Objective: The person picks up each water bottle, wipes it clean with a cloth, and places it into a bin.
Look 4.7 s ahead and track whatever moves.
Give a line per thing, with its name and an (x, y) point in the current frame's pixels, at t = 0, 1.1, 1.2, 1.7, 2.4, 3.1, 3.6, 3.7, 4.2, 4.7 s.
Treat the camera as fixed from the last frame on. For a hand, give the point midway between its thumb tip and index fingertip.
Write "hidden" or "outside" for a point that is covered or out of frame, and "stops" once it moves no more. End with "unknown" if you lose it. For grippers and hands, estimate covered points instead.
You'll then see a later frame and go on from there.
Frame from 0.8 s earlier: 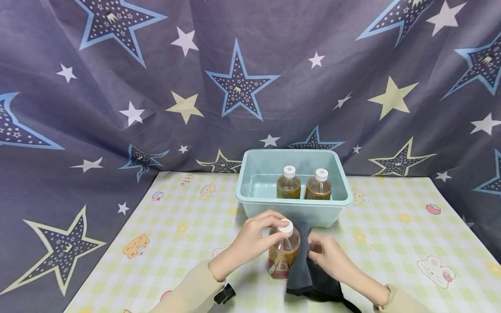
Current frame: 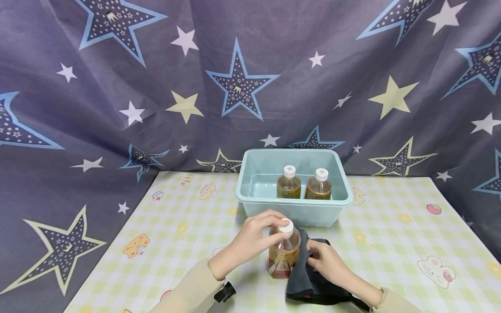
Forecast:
tea bottle with white cap: (283, 252) (268, 223) (266, 214) (260, 171) (261, 162) (262, 183) (262, 188) stops
dark gray cloth: (312, 274) (320, 275) (320, 275) (321, 275) stops
left hand: (282, 230) (262, 191) (259, 181) (252, 133) (254, 133) (258, 161) (257, 169) stops
right hand: (299, 256) (314, 261) (315, 261) (319, 262) (321, 261) (323, 259) (324, 258) (325, 258) (324, 256) (312, 254)

